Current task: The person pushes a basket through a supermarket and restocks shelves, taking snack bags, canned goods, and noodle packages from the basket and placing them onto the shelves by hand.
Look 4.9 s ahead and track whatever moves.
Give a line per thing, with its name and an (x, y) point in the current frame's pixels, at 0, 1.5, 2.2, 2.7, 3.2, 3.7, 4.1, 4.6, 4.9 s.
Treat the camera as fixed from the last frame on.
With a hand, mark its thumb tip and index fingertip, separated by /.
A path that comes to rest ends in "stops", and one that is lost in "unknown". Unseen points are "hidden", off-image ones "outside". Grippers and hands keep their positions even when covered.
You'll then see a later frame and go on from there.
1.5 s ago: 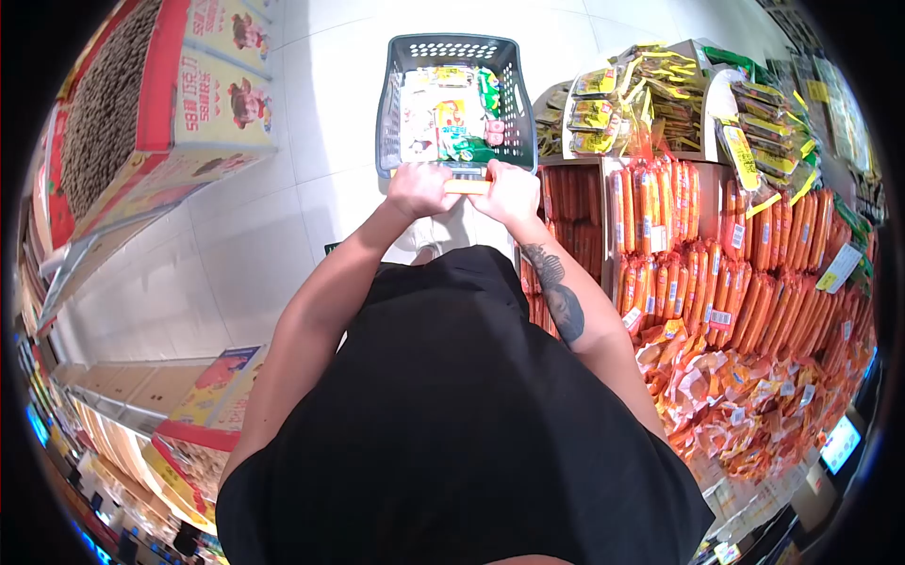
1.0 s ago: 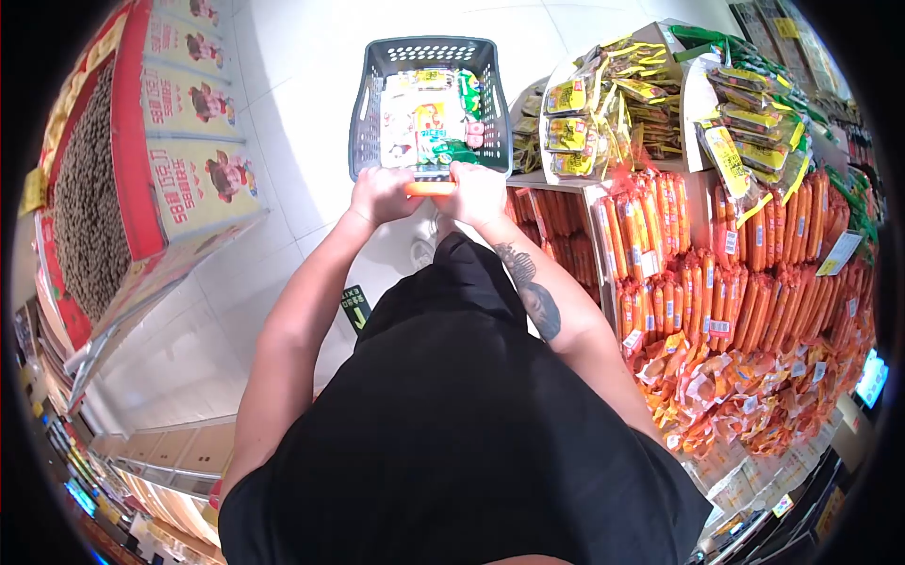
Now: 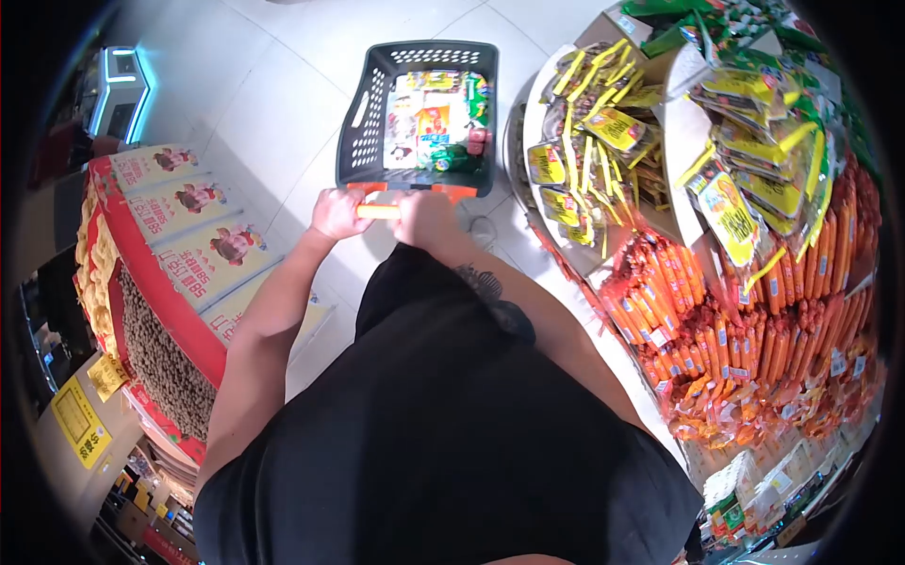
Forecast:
dark shopping basket with orange handle: (420, 123) (467, 3) (475, 25) (484, 2) outside (473, 8) (469, 7) (477, 9) (482, 13)
yellow snack packet: (430, 82) (430, 82) (490, 29) (483, 6) outside (600, 85) (726, 195) (723, 193) (721, 187)
left hand: (376, 208)/(360, 205) (384, 55)/(371, 50) (387, 49)/(375, 40) (395, 41)/(379, 34) (386, 54)/(381, 49) (393, 59)/(395, 57) (396, 55)/(391, 52) (384, 53)/(378, 53) (383, 52)/(376, 53)
right hand: (394, 219)/(403, 208) (469, 43)/(471, 55) (501, 32)/(499, 40) (492, 8)/(491, 13) outside (626, 122)/(624, 130) (745, 247)/(741, 242) (738, 219)/(716, 232) (738, 215)/(722, 254)

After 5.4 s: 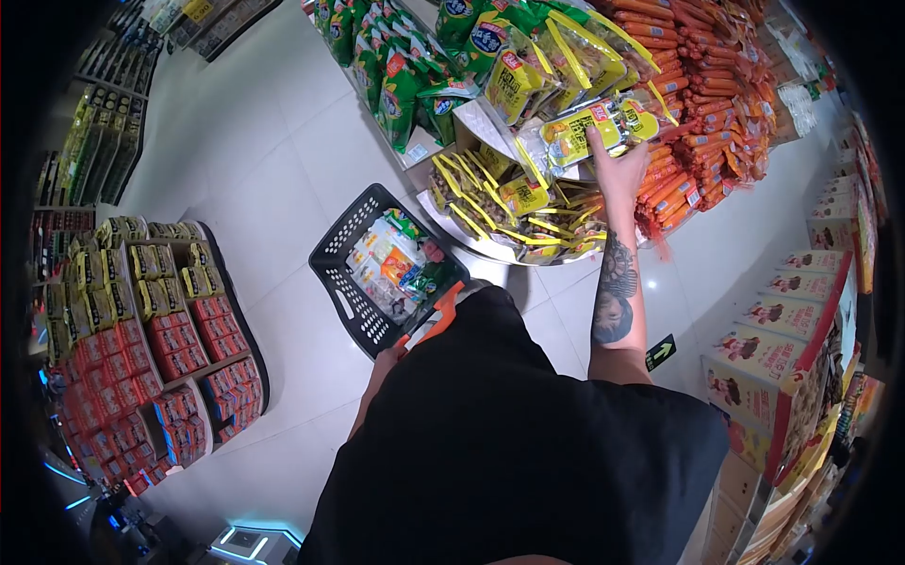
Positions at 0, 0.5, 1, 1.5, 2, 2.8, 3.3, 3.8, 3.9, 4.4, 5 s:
dark shopping basket with orange handle: (387, 270) (383, 271) (382, 270) (356, 241) (322, 195) (299, 139) (306, 115) (299, 112) (296, 113) (304, 124) (306, 126)
large green sausage bag: (428, 280) (428, 280) (428, 280) (428, 280) (428, 280) (428, 280) (428, 280) (428, 280) (428, 280) (428, 280) (385, 206)
left hand: (413, 344)/(410, 351) (415, 360)/(409, 362) (411, 356)/(401, 348) (367, 316)/(362, 314) (313, 245)/(308, 245) (274, 169)/(270, 170) (265, 145)/(259, 146) (261, 132)/(258, 135) (259, 126)/(255, 137) (260, 134)/(254, 137) (261, 134)/(254, 133)
right hand: (587, 133)/(629, 138) (482, 240)/(483, 234) (413, 346)/(418, 332) (370, 306)/(377, 286) (319, 243)/(329, 222) (279, 157)/(286, 150) (278, 134)/(282, 131) (264, 108)/(275, 119) (270, 117)/(282, 124) (321, 145)/(333, 143) (332, 159)/(339, 151)

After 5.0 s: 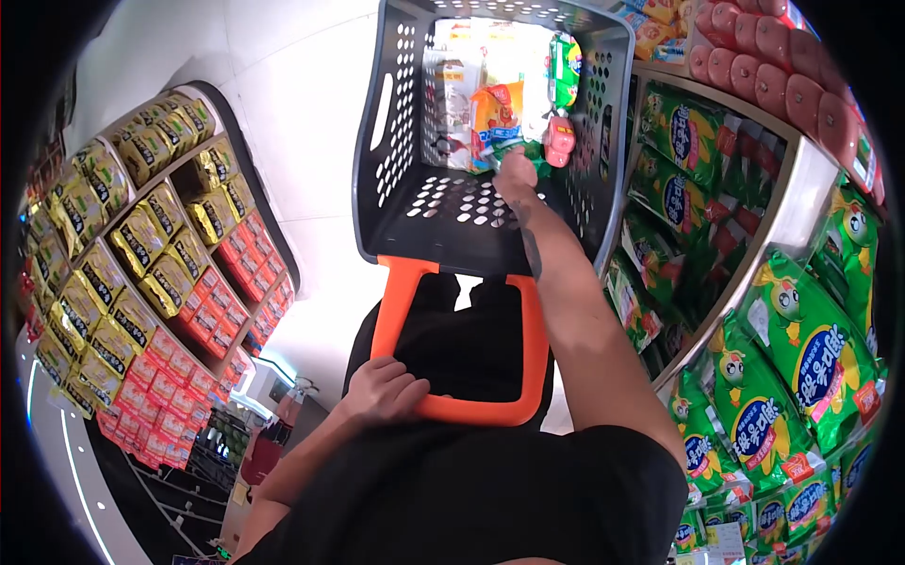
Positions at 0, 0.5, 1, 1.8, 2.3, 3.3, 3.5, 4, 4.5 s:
dark shopping basket with orange handle: (489, 136) (482, 148) (508, 152) stops
large green sausage bag: (518, 158) (515, 165) (600, 481) (618, 546) (635, 554) hidden hidden hidden hidden
left hand: (432, 392)/(415, 388) (430, 414)/(418, 397) outside/(546, 550) outside outside (515, 472)/(530, 428) (517, 469)/(531, 422) (512, 449)/(524, 409) (497, 399)/(500, 357)
right hand: (500, 174)/(517, 156) (537, 188)/(532, 181) outside/(700, 548) outside outside unknown

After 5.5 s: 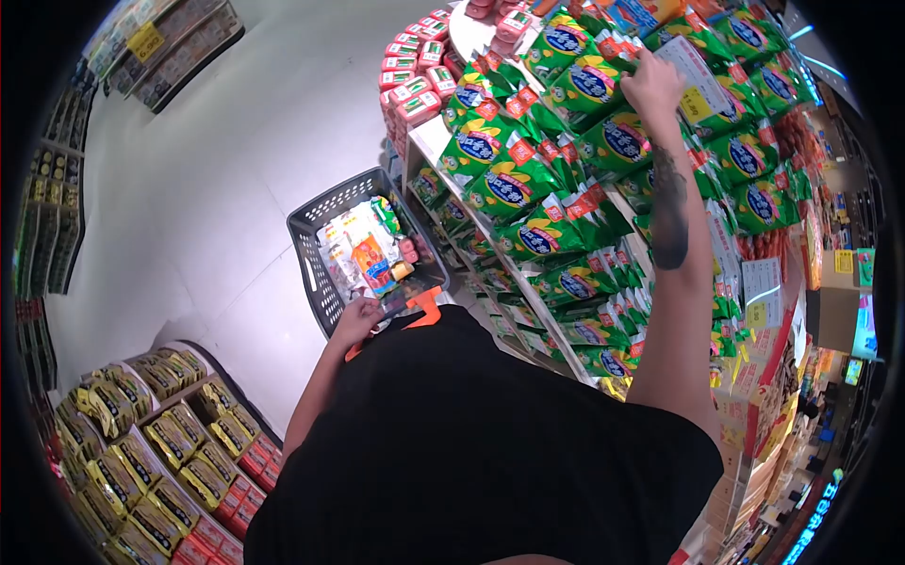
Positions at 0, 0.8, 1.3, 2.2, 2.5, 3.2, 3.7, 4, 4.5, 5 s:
small green sausage bag: (385, 216) (385, 216) (385, 216) (387, 219) (379, 218) (470, 286) (548, 335) (564, 340) (690, 318) (701, 268)
left hand: (383, 312)/(378, 305) (383, 266)/(386, 271) (390, 228)/(384, 237) (383, 221)/(388, 224) (363, 237)/(377, 228) (440, 335)/(457, 301) (534, 366)/(539, 321) (549, 370)/(554, 348) (540, 343)/(529, 347) (510, 337)/(509, 331)
right hand: (627, 67)/(639, 62) (405, 318)/(417, 321) (412, 320)/(415, 315) (406, 310)/(408, 304) (406, 310)/(410, 308) (465, 274)/(471, 255) (580, 353)/(602, 293) (601, 363)/(613, 326) (714, 322)/(724, 313) (721, 263)/(731, 249)

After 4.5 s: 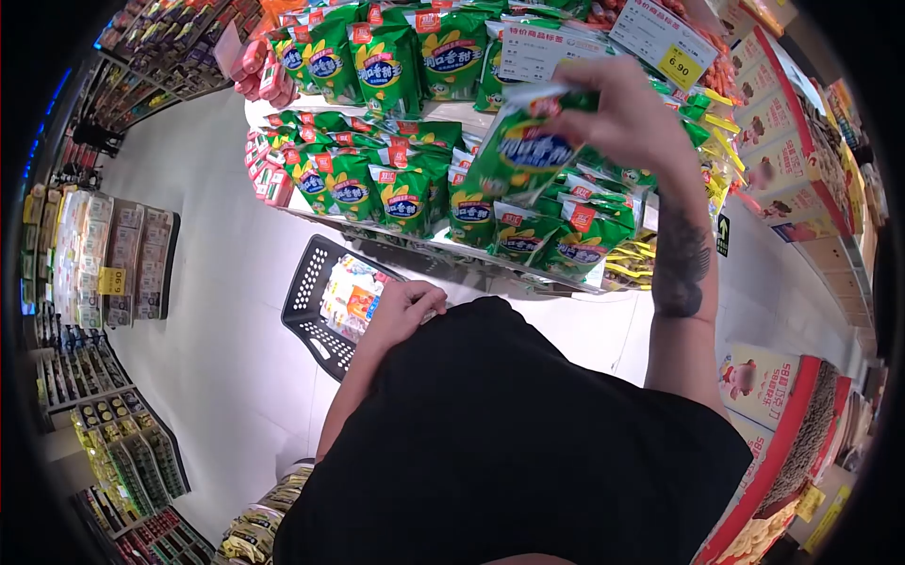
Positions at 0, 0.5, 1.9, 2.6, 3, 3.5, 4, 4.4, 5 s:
dark shopping basket with orange handle: (346, 304) (346, 304) (342, 306) (343, 305) (320, 293) (282, 270) (259, 252) (242, 233) (228, 200)
small green sausage bag: (527, 145) (546, 83) (532, 98) (532, 98) hidden hidden hidden hidden hidden
left hand: (441, 294)/(442, 304) (429, 305)/(430, 300) (377, 356)/(362, 340) (355, 370)/(356, 375) (319, 350)/(321, 352) (274, 307)/(274, 315) (246, 280)/(245, 284) (222, 266)/(221, 268) (201, 234)/(199, 234)
right hand: (557, 120)/(562, 98) (556, 58)/(555, 34) (379, 322)/(367, 304) (363, 343)/(362, 334) (329, 320)/(330, 314) (281, 285)/(282, 278) (250, 258)/(250, 252) (230, 251)/(231, 245) (208, 225)/(211, 220)

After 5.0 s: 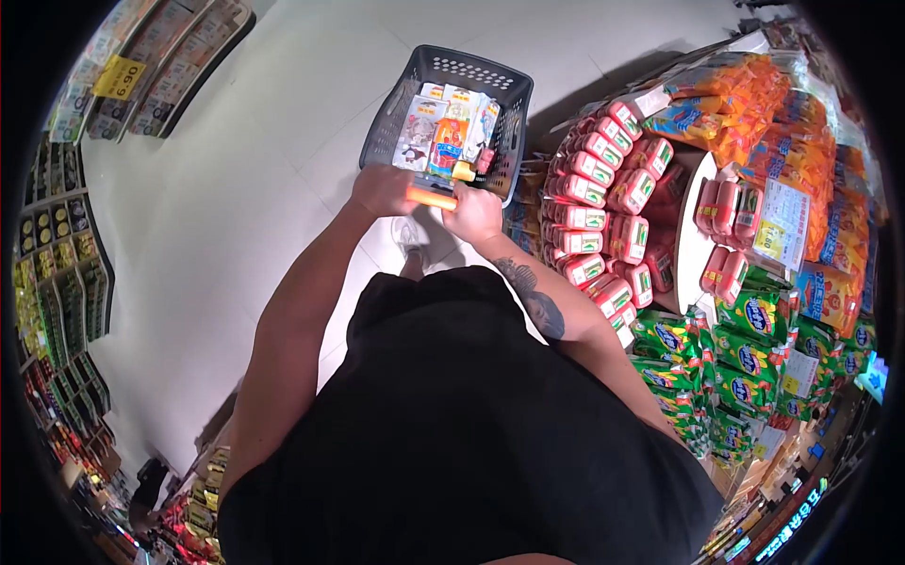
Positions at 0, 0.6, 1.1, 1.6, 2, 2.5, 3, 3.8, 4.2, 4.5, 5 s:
dark shopping basket with orange handle: (447, 127) (487, 85) (527, 65) (539, 56) (538, 53) (536, 54) (540, 54) (543, 44) stops
pink ham sausage pack: (484, 161) (484, 161) (484, 161) (484, 161) (484, 161) (534, 109) (539, 99) outside (543, 5) (579, 36) (589, 82)
left hand: (414, 198)/(404, 188) (441, 98)/(428, 90) (480, 57)/(471, 47) (489, 42)/(485, 32) (487, 39)/(483, 31) (492, 35)/(488, 28) (496, 35)/(489, 26) outside/(539, 19) (531, 4)/(572, 7) (555, 31)/(576, 29) (550, 49)/(568, 45)
right hand: (446, 205)/(456, 200) (461, 123)/(473, 122) (496, 81)/(505, 82) (512, 37)/(512, 61) (508, 86)/(512, 91) (526, 108)/(533, 105) (527, 96)/(535, 98) (620, 2)/outside (571, 9)/(559, 20) (590, 44)/(579, 46) (599, 82)/(583, 78)

